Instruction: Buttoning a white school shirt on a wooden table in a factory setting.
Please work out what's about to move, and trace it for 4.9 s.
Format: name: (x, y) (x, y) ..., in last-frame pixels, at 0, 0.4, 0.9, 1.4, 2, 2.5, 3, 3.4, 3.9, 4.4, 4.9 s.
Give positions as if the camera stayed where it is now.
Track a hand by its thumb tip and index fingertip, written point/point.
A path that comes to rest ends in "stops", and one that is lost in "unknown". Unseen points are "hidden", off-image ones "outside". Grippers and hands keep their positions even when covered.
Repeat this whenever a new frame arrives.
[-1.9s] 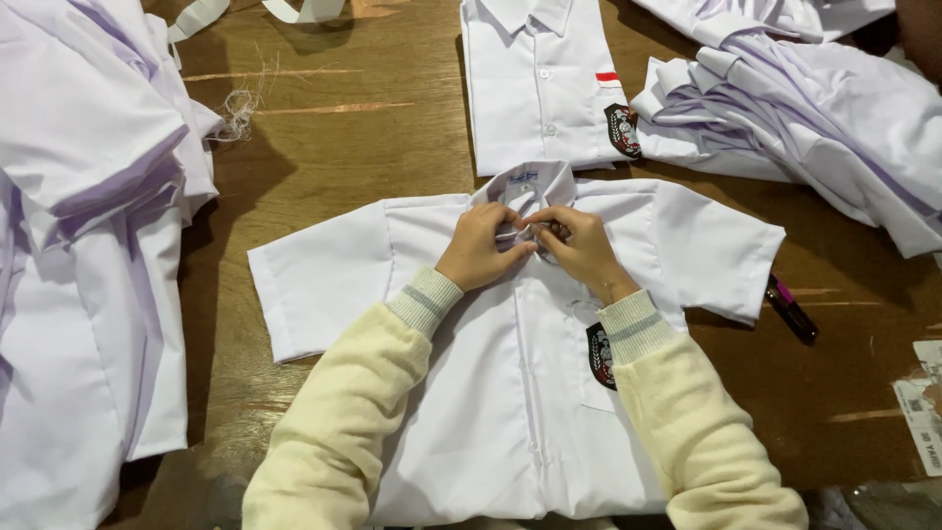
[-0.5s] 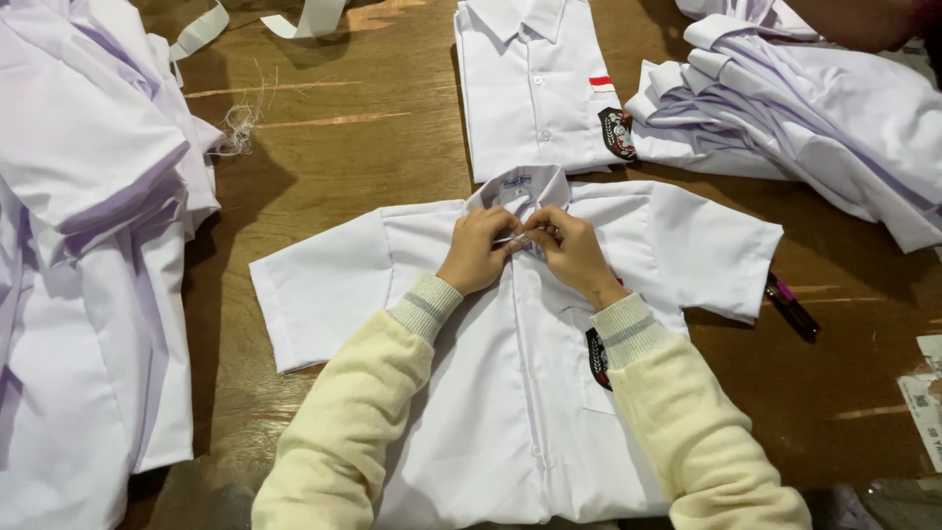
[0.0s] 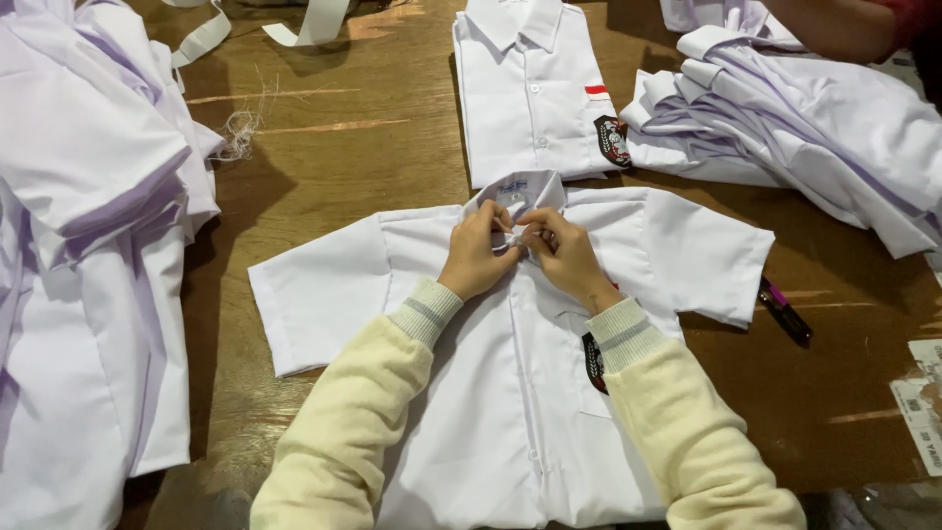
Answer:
left hand: (521, 249)/(508, 225) (518, 250)/(504, 231) (516, 240)/(495, 225) (516, 242)/(495, 215) (509, 238)/(487, 220) (509, 237)/(490, 221) (510, 237)/(490, 221) (518, 245)/(491, 223) (516, 252)/(495, 226) (517, 255)/(507, 225) (513, 241)/(504, 223)

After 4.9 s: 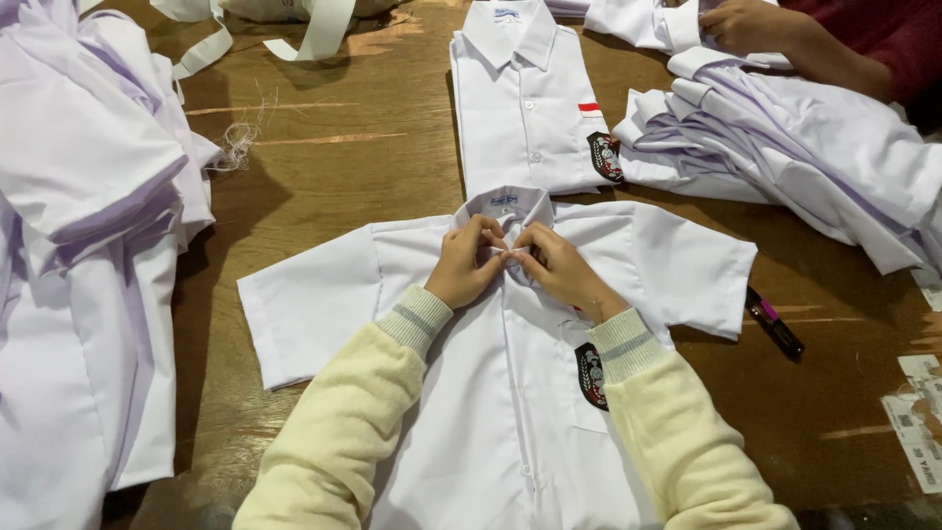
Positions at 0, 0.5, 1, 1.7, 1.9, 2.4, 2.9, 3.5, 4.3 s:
left hand: (508, 254)/(499, 236) (502, 262)/(498, 242) (501, 264)/(504, 249) (481, 258)/(486, 246) (492, 250)/(484, 242) (490, 244)/(484, 239) (487, 251)/(485, 241) (494, 251)/(486, 250) (504, 257)/(491, 247)
right hand: (516, 255)/(516, 250) (515, 248)/(512, 247) (517, 244)/(519, 243) (507, 259)/(512, 246) (506, 258)/(514, 245) (490, 282)/(521, 279) (506, 286)/(513, 286) (516, 253)/(513, 238) (513, 239)/(518, 240)

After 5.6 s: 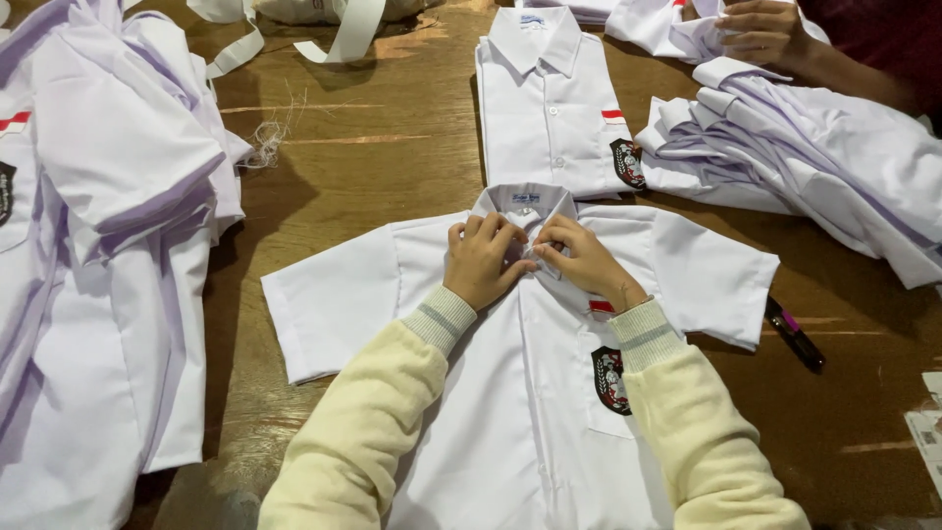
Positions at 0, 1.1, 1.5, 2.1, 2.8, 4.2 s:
left hand: (534, 265)/(519, 244) (527, 265)/(515, 247) (528, 264)/(517, 245) (518, 251)/(515, 247) (520, 239)/(516, 237) (508, 220)/(492, 205)

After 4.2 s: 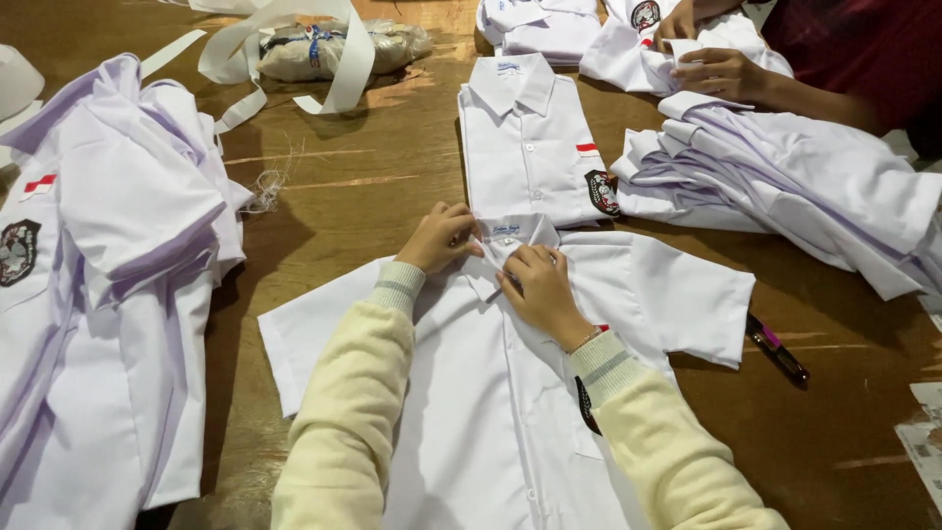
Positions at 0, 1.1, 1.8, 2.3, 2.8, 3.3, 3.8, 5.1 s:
left hand: (488, 250)/(474, 237) (484, 228)/(475, 229) (511, 219)/(493, 215) (495, 214)/(496, 210) (534, 276)/(517, 277) (524, 275)/(514, 271) (496, 243)/(501, 245) (442, 231)/(431, 227)
right hand: (498, 274)/(507, 276) (499, 271)/(510, 276) (535, 225)/(545, 211) (535, 220)/(543, 206) (532, 246)/(532, 238) (533, 241)/(543, 237) (537, 258)/(533, 233) (576, 216)/(585, 215)

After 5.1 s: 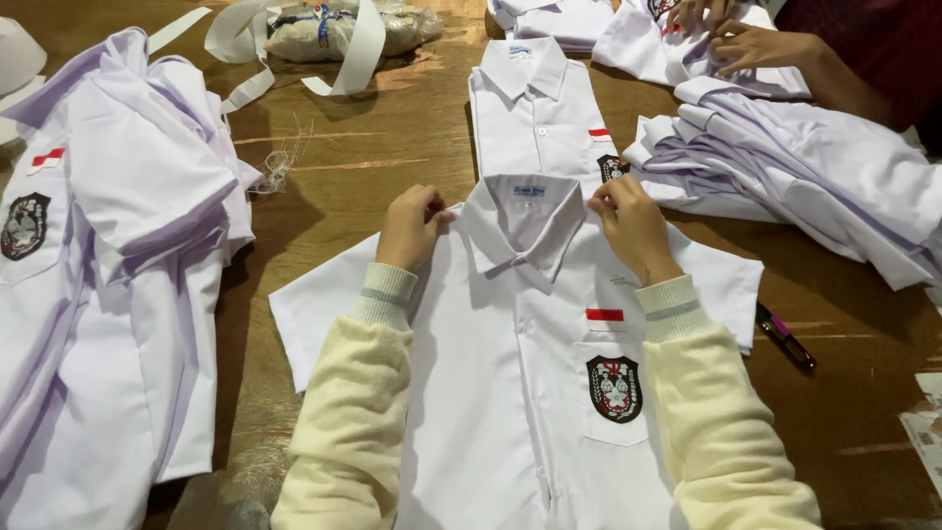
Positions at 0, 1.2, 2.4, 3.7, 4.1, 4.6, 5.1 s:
left hand: (454, 214)/(443, 210) (487, 235)/(484, 217) (488, 232)/(490, 225) (535, 222)/(529, 225) (485, 232)/(489, 226) (510, 249)/(498, 214) (500, 234)/(498, 232)
right hand: (588, 201)/(598, 201) (551, 226)/(569, 210) (645, 218)/(656, 209) (742, 262)/(767, 247) (540, 272)/(552, 228) (507, 248)/(519, 241) (514, 251)/(524, 254)

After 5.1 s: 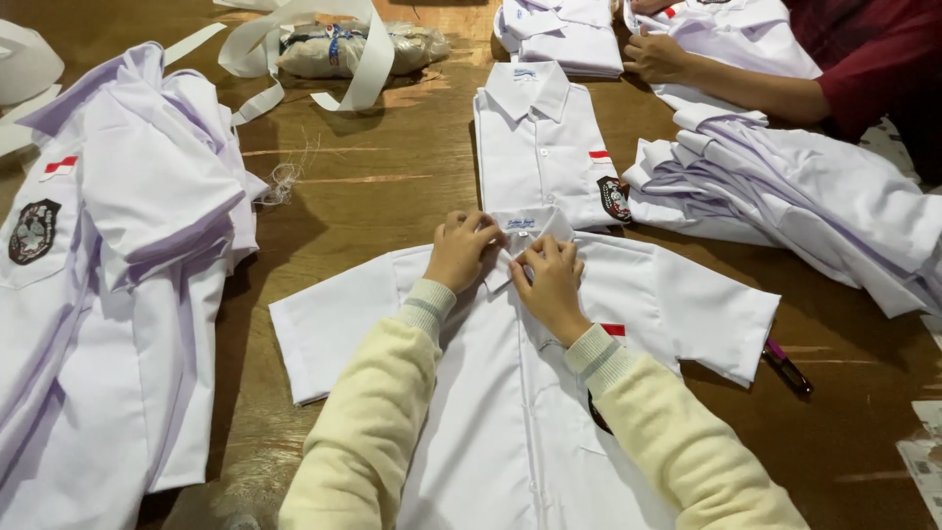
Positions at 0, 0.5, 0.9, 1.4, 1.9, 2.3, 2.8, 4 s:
left hand: (499, 249)/(497, 246) (497, 236)/(495, 235) (510, 245)/(510, 242) (512, 263)/(510, 257) (517, 262)/(514, 256) (517, 261)/(512, 250) (518, 261)/(513, 260) (531, 258)/(523, 258)
right hand: (513, 266)/(522, 270) (515, 267)/(525, 271) (533, 240)/(528, 246) (526, 269)/(531, 257) (526, 271)/(528, 255) (521, 270)/(528, 247) (526, 261)/(530, 252) (553, 232)/(550, 221)

